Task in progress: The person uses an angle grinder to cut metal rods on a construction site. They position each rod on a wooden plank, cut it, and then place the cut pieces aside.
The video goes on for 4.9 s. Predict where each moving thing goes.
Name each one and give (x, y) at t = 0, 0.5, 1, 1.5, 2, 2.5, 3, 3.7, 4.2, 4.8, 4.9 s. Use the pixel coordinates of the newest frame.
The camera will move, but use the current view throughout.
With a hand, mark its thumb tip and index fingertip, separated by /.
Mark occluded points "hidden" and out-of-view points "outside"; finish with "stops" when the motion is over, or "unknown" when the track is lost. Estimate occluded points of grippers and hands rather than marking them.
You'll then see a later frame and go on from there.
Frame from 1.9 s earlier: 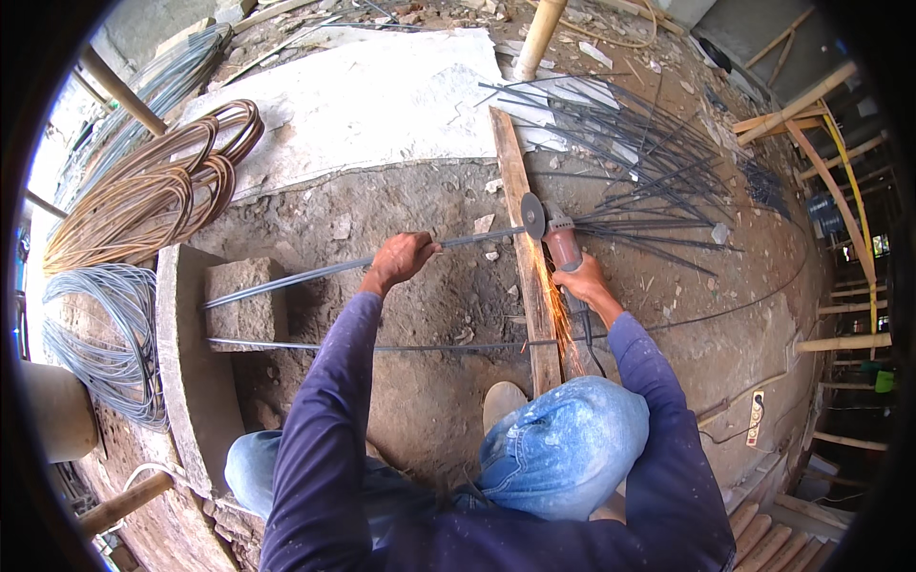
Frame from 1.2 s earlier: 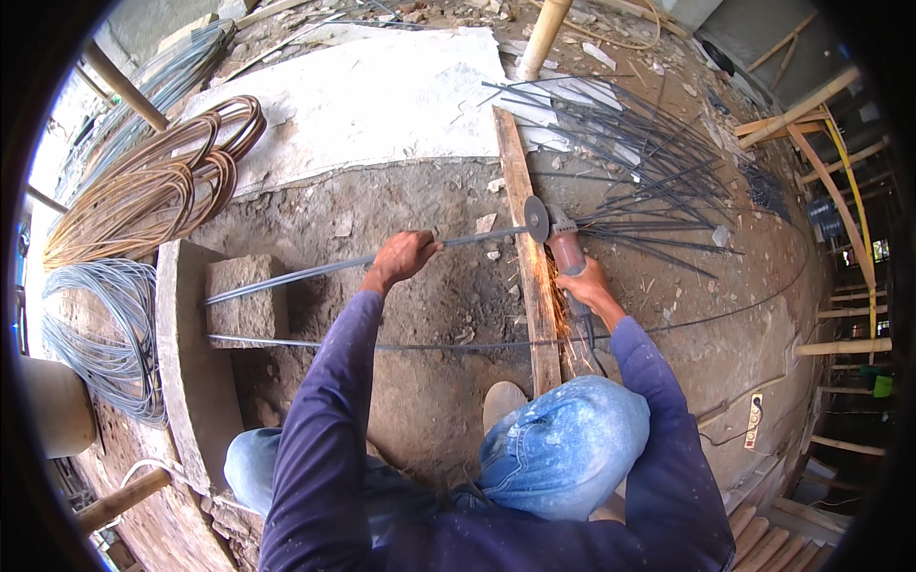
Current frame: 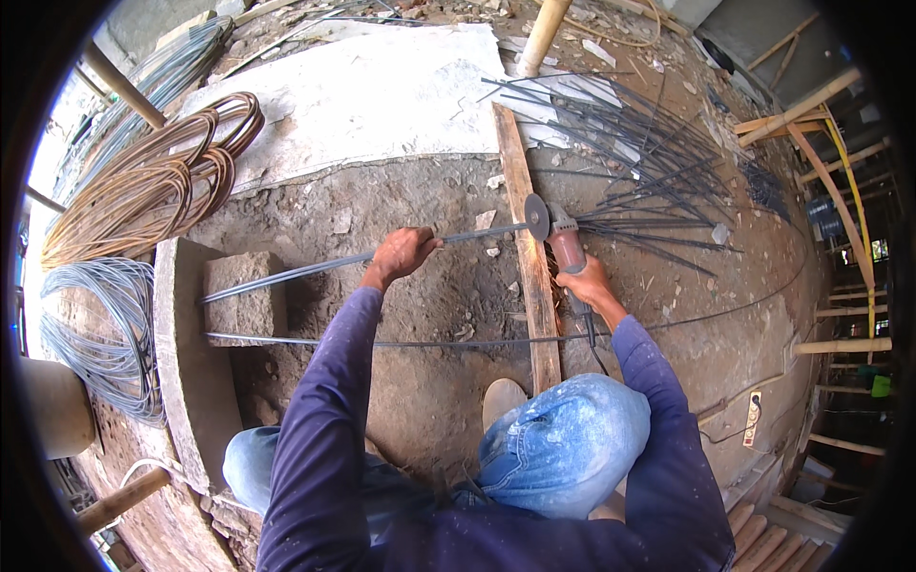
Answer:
red angle grinder: (565, 247) (565, 248) (566, 249) (566, 249) (589, 244) (619, 253) (653, 282) (668, 332) (677, 368) (687, 380) (686, 381)
bunch of steel rods: (365, 257) (365, 257) (365, 256) (367, 257) (369, 258) (408, 246) (425, 239) (411, 240) (415, 235) (408, 240) (408, 239)
left hand: (440, 242)/(426, 244) (441, 242)/(426, 244) (439, 242)/(426, 243) (439, 242)/(425, 245) (433, 244)/(415, 248) (430, 249)/(406, 255) (426, 243)/(405, 248) (419, 240)/(398, 244) (420, 236)/(395, 242) (423, 243)/(400, 244) (425, 242)/(400, 245)
right hand: (557, 278)/(565, 264) (558, 279)/(567, 265) (558, 279)/(566, 265) (556, 279)/(565, 265) (561, 277)/(568, 269) (574, 287)/(596, 272) (589, 301)/(645, 285) (619, 343)/(660, 342) (642, 366)/(662, 375) (670, 378)/(665, 377) (672, 380)/(666, 378)

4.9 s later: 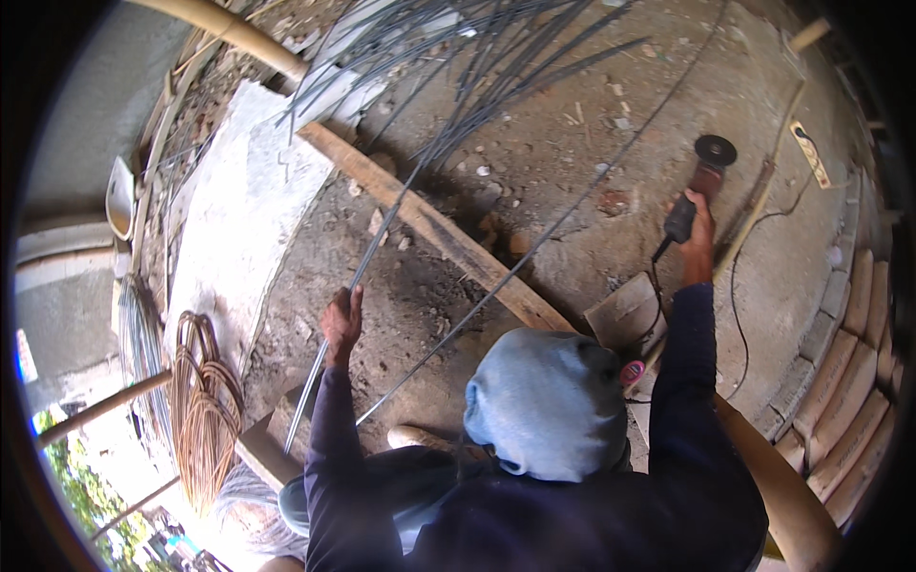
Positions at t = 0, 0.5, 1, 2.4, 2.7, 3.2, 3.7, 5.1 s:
red angle grinder: (701, 186) (702, 188) (703, 199) (765, 186) stops
bunch of steel rods: (348, 295) (338, 290) (290, 264) (308, 255) (260, 246) (177, 189) (110, 146) (284, 303)
left hand: (358, 287)/(350, 301) (344, 280)/(337, 296) (293, 265)/(286, 287) (280, 321)/(271, 344) (217, 392)/(217, 414) (174, 390)/(199, 413) (137, 377)/(154, 375) (280, 319)/(285, 351)
right hand: (690, 188)/(684, 188) (688, 192)/(690, 198) (691, 194)/(688, 209) (397, 129)/(400, 97) (377, 93)/(389, 61) outside unknown

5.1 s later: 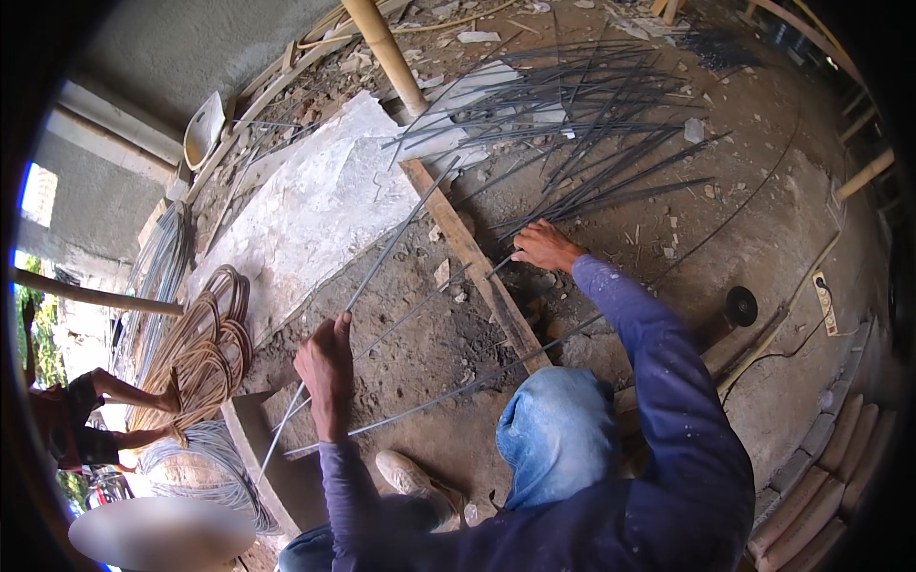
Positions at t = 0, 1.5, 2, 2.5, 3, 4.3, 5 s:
bunch of steel rods: (352, 303) (577, 117) hidden hidden hidden hidden hidden
single steel rod: (386, 333) (386, 333) (337, 352) (346, 357) (351, 356) (348, 428) (336, 423)
bunch of long steel rods: (501, 370) (501, 370) (501, 370) (501, 370) (501, 370) (463, 391) (441, 390)
bunch of dark steel rod ends: (580, 212) (564, 215) (563, 223) (571, 212) (555, 197) hidden hidden
left hand: (344, 314)/(334, 343) (367, 337)/(352, 303) (378, 362)/(369, 350) (377, 361)/(374, 362) (375, 367)/(374, 367) (428, 403)/(423, 407) (409, 403)/(407, 405)
right hand: (513, 258)/(522, 248) (563, 105)/(577, 104) (528, 249)/(523, 244) (538, 247)/(543, 244) (534, 236)/(527, 222) (466, 388)/(466, 383) (429, 390)/(441, 385)

